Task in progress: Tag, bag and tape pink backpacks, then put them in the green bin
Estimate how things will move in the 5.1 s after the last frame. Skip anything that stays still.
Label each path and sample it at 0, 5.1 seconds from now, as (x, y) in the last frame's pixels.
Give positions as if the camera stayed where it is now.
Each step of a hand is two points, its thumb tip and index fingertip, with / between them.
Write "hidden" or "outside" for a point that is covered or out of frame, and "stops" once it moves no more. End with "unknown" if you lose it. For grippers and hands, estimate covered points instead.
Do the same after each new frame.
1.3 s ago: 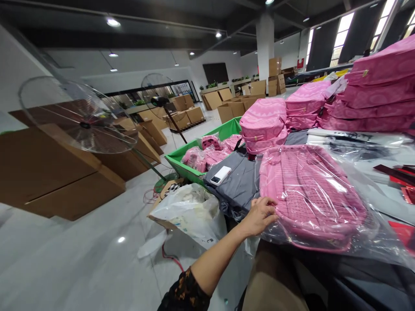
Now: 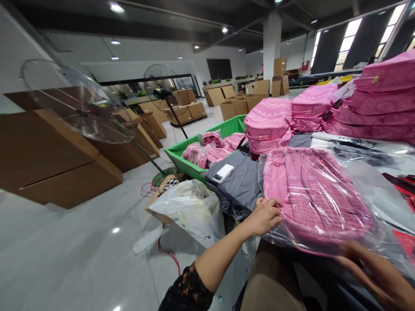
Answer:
right hand: (320, 250)/(324, 259) (330, 290)/(320, 277)

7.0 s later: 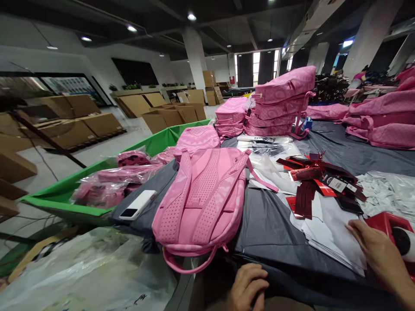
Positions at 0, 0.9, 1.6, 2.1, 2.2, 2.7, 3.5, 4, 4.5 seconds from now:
white tissue paper sheet: (340, 232) (275, 273) (258, 264) (247, 259) (245, 257) (233, 246) (231, 248) (233, 255) (222, 266)
red and black hang tag: hidden hidden hidden (209, 306) outside (220, 306) outside outside hidden
left hand: (262, 286)/(272, 281) (260, 281)/(263, 272) (235, 258)/(226, 245) (221, 262)/(228, 274) (222, 268)/(231, 276) (233, 267)/(228, 260) (226, 254)/(226, 245) (225, 240)/(224, 240) (217, 247)/(221, 249)
right hand: (344, 229)/(344, 230) (277, 260)/(273, 257) unknown

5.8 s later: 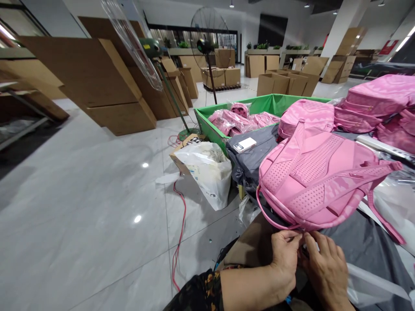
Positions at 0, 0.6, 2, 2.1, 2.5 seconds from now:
white tissue paper sheet: (306, 246) (312, 254) (324, 265) (325, 265) (327, 260)
left hand: (308, 231)/(304, 236) (307, 236)/(311, 234) (309, 242)/(300, 242) (309, 241)/(301, 241) (319, 245)/(313, 240)
right hand: (305, 243)/(304, 236) (308, 234)/(308, 240) unknown

